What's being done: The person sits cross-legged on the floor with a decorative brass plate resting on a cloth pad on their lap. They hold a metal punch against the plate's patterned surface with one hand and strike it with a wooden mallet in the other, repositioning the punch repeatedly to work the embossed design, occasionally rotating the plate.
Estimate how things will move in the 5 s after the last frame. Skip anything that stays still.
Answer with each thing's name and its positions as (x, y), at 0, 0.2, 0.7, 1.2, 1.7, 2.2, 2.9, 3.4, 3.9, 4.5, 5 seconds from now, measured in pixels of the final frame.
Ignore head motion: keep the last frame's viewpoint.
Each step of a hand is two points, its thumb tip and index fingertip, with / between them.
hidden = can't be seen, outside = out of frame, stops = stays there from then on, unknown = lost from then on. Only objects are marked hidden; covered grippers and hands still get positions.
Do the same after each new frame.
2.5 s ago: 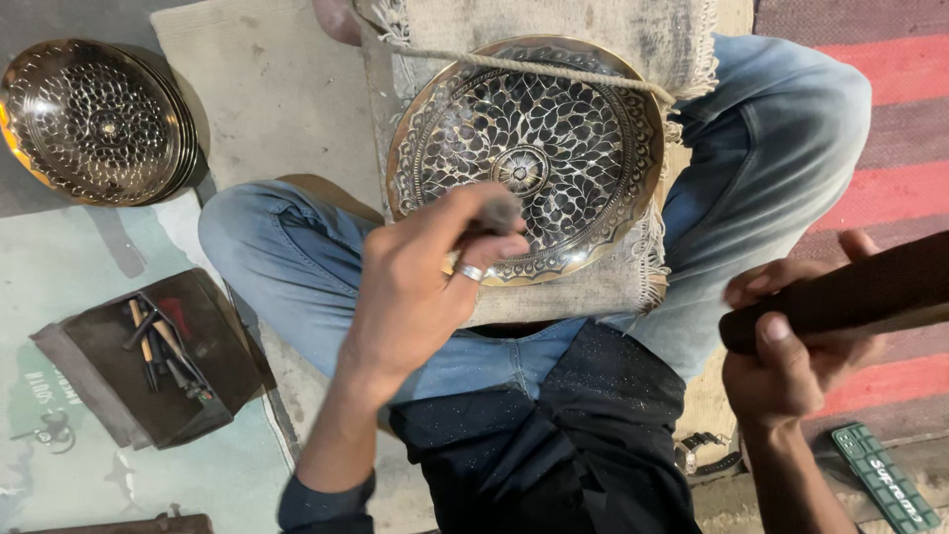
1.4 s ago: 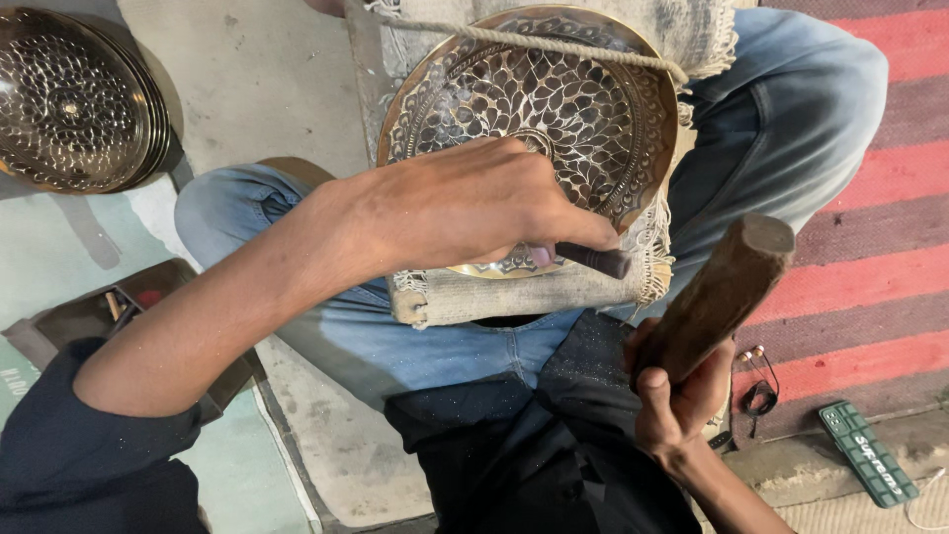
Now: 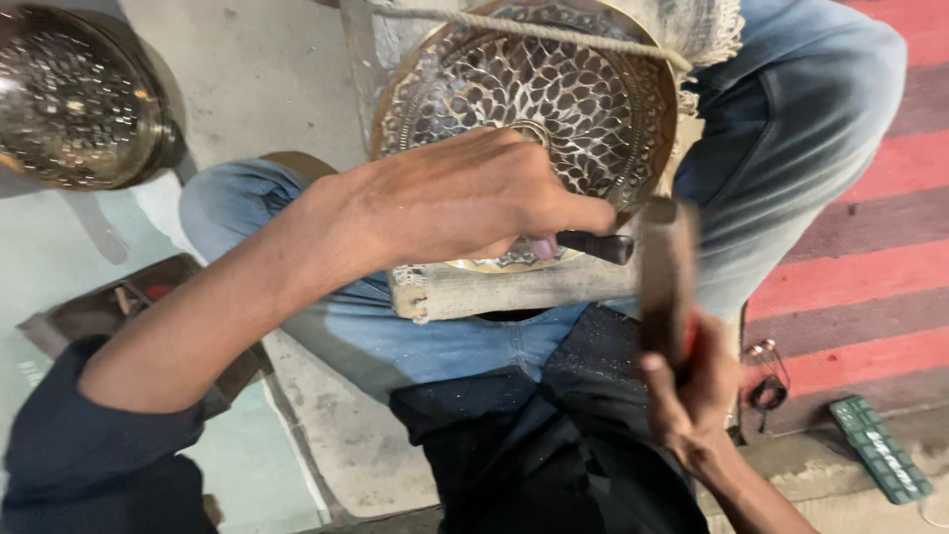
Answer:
metal punch: (589, 243) (590, 241) (582, 247) (584, 246) (578, 246) (405, 181) (468, 203) (470, 205) (463, 202) stops
wooden mallet with red tape: (666, 289) (664, 292) (747, 322) (667, 303) (756, 325) (859, 250) (688, 89) (613, 131) (647, 67) (625, 126) (858, 16)
left hand: (541, 215)/(597, 230) (530, 213)/(582, 223) (526, 205)/(585, 221) (535, 203)/(599, 227) (536, 196)/(615, 225) (460, 203)/(399, 133) (461, 216)/(463, 181) (456, 223)/(464, 192) (456, 217)/(458, 181) (457, 215)/(459, 179) (463, 208)/(457, 176)
right hand: (642, 347)/(678, 314) (642, 355)/(684, 305) (684, 377)/(721, 316) (648, 363)/(676, 323) (662, 375)/(685, 332) (785, 272)/(834, 221) (795, 77)/outside (730, 105)/(694, 44) (707, 115)/(722, 26) (729, 134)/(711, 66) (762, 89)/(793, 74)

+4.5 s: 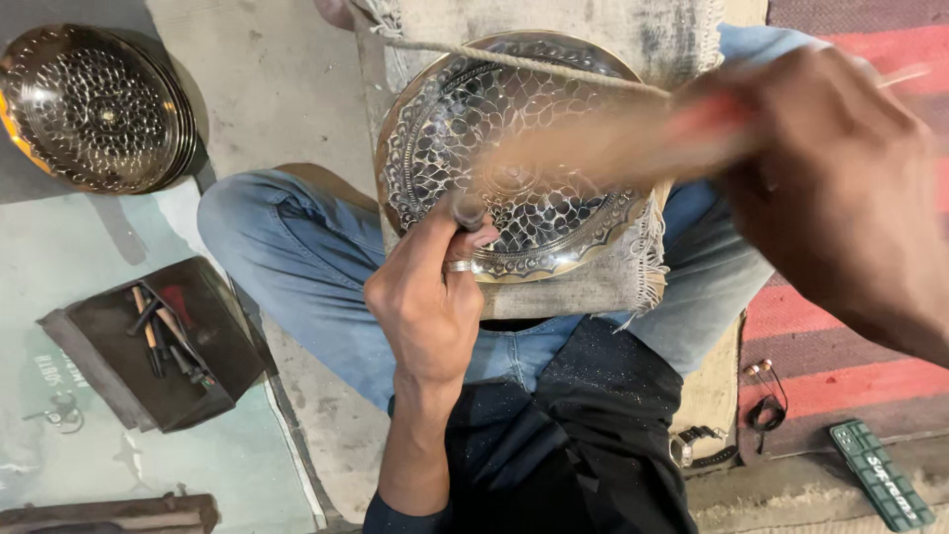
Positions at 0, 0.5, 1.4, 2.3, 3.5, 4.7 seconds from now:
wooden mallet with red tape: (630, 145) (860, 45) (608, 123) (643, 95) (853, 36) (757, 46)
left hand: (464, 228)/(467, 193) (469, 221)/(464, 190) (461, 226)/(459, 189) (459, 222)/(457, 193) (454, 234)/(456, 185) (489, 214)/(483, 183)
right hand: (732, 155)/(715, 90) (767, 113)/(797, 99) (764, 112)/(728, 53) (705, 140)/(723, 55) (761, 87)/(754, 70) (792, 148)/(826, 101)

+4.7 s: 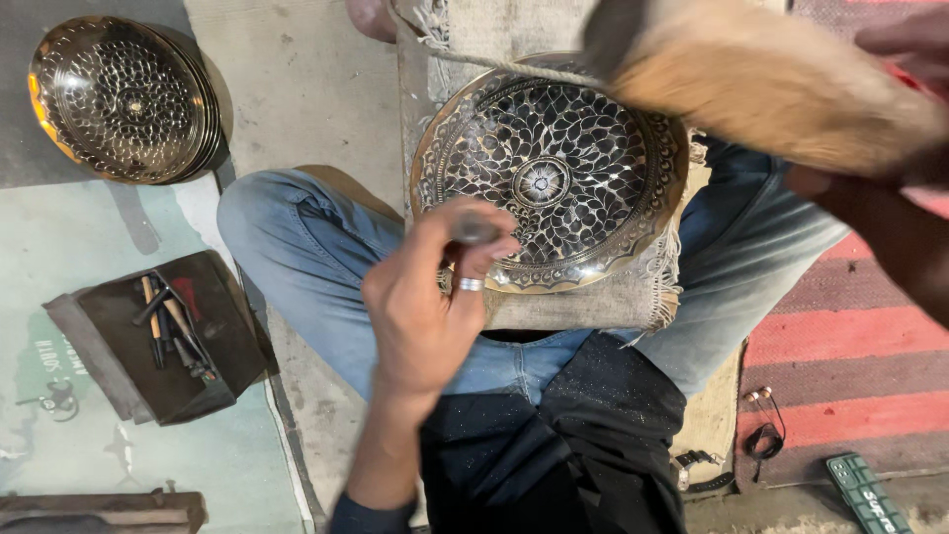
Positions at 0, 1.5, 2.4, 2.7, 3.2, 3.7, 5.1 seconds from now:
metal punch: (473, 233) (579, 258) (581, 256) (583, 253) (580, 257) (584, 258) (597, 254)
wooden mallet with red tape: (764, 82) (742, 342) (773, 352) (656, 322) (755, 350) (660, 327) (842, 325)
left hand: (496, 228)/(492, 197) (513, 236)/(613, 240) (516, 228)/(607, 236) (525, 224)/(615, 240) (524, 224)/(613, 239) (546, 234)/(619, 241) (529, 225)/(624, 247)
right hand: (794, 181)/(829, 138) (638, 393)/(699, 367) (633, 382)/(684, 371) (629, 385)/(677, 365) (626, 380)/(684, 361) (632, 390)/(691, 345) (750, 362)/(796, 308)

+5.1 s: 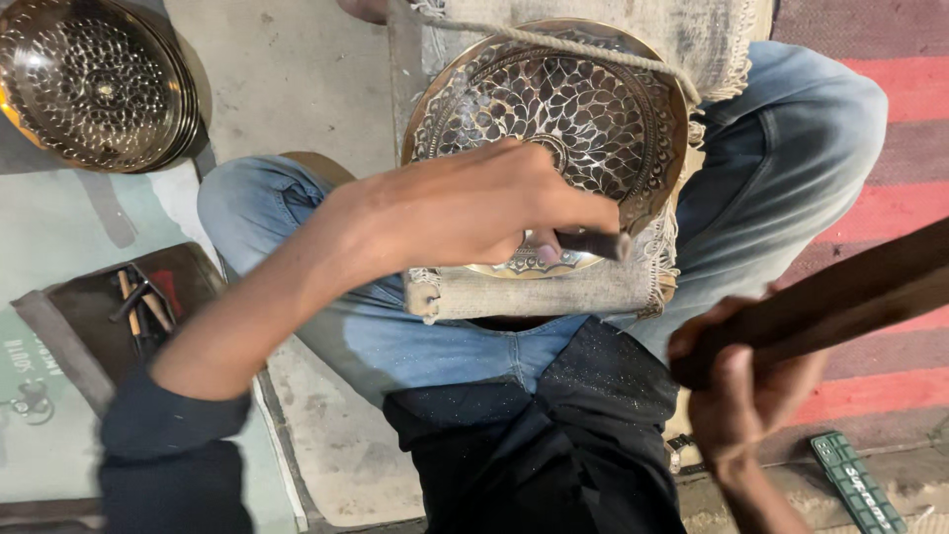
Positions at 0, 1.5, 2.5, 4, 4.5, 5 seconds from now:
metal punch: (587, 242) (597, 256) (598, 255) (596, 254) (580, 88) (438, 209)
wooden mallet with red tape: (823, 309) (747, 333) (678, 323) (659, 320) (827, 309) (876, 249)
left hand: (519, 214)/(614, 235) (535, 211)/(619, 231) (536, 210)/(626, 223) (541, 203)/(601, 225) (528, 122)/(593, 77) (467, 210)/(447, 194)
right hand: (735, 346)/(780, 293) (659, 397)/(709, 350) (642, 386)/(683, 359) (623, 385)/(671, 349) (735, 360)/(770, 319) (813, 248)/(871, 183)

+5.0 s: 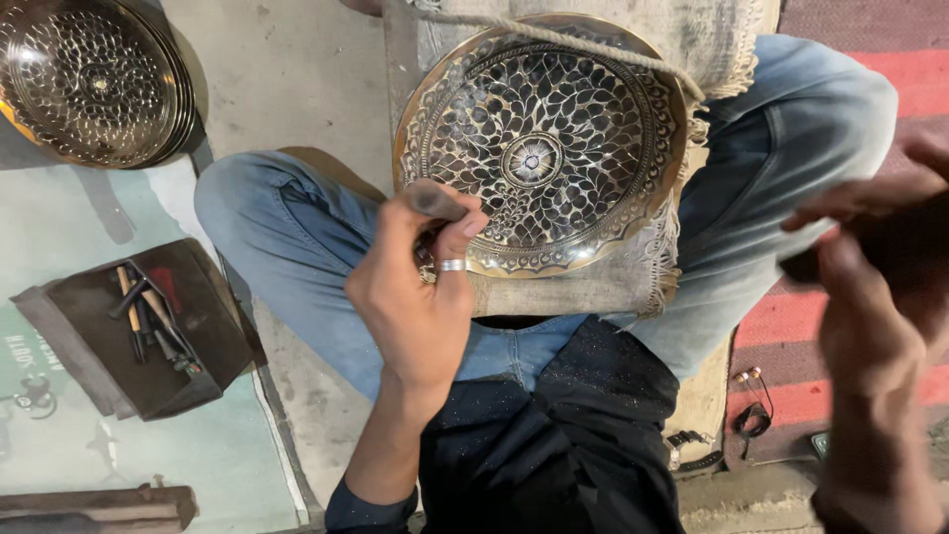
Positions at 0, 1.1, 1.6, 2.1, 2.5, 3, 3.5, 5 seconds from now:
metal punch: (439, 205) (457, 213) (447, 206) (456, 217) (454, 208) (446, 205) (459, 205) (458, 206)
wooden mallet with red tape: (882, 245) (600, 147) (601, 92) (602, 156) (788, 58) (725, 61) (604, 145) (598, 153)
left hand: (468, 205)/(448, 189) (449, 225)/(453, 203) (447, 224)/(440, 182) (447, 229)/(448, 194) (453, 221)/(453, 181) (462, 208)/(455, 188) (449, 228)/(454, 184) (446, 247)/(451, 186)
right hand: (818, 244)/(878, 178) (744, 136)/(697, 74) (715, 126)/(695, 60) (723, 144)/(708, 62) (778, 111)/(791, 80) (774, 133)/(787, 87) (778, 125)/(758, 56) (722, 135)/(703, 69)

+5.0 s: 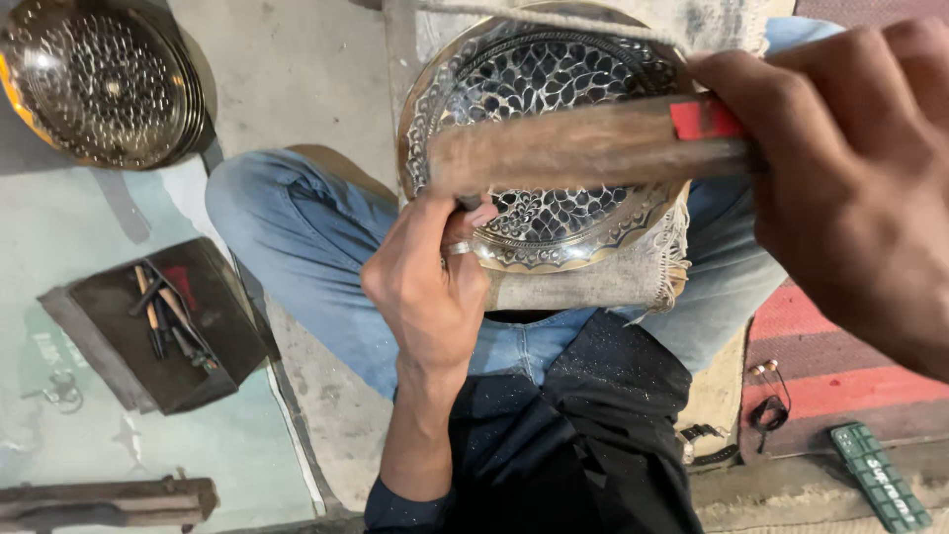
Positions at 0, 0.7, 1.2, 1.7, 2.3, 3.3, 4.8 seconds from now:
metal punch: (467, 200) (468, 184) (497, 184) (518, 180) (522, 175) (520, 177) (556, 181)
wooden mallet with red tape: (608, 144) (624, 119) (827, 81) (670, 146) (675, 167) (652, 168) (776, 170)
left hand: (456, 241)/(460, 181) (454, 219)/(459, 162) (486, 186)/(504, 167) (471, 193)/(507, 165) (470, 203)/(511, 151) (480, 193)/(516, 157) (494, 181)/(551, 147)
right hand: (736, 122)/(716, 54) (767, 131)/(763, 80) (776, 183)/(831, 86) (768, 179)/(773, 90) (761, 206)/(781, 145) (756, 208)/(771, 138) (751, 232)/(793, 178)

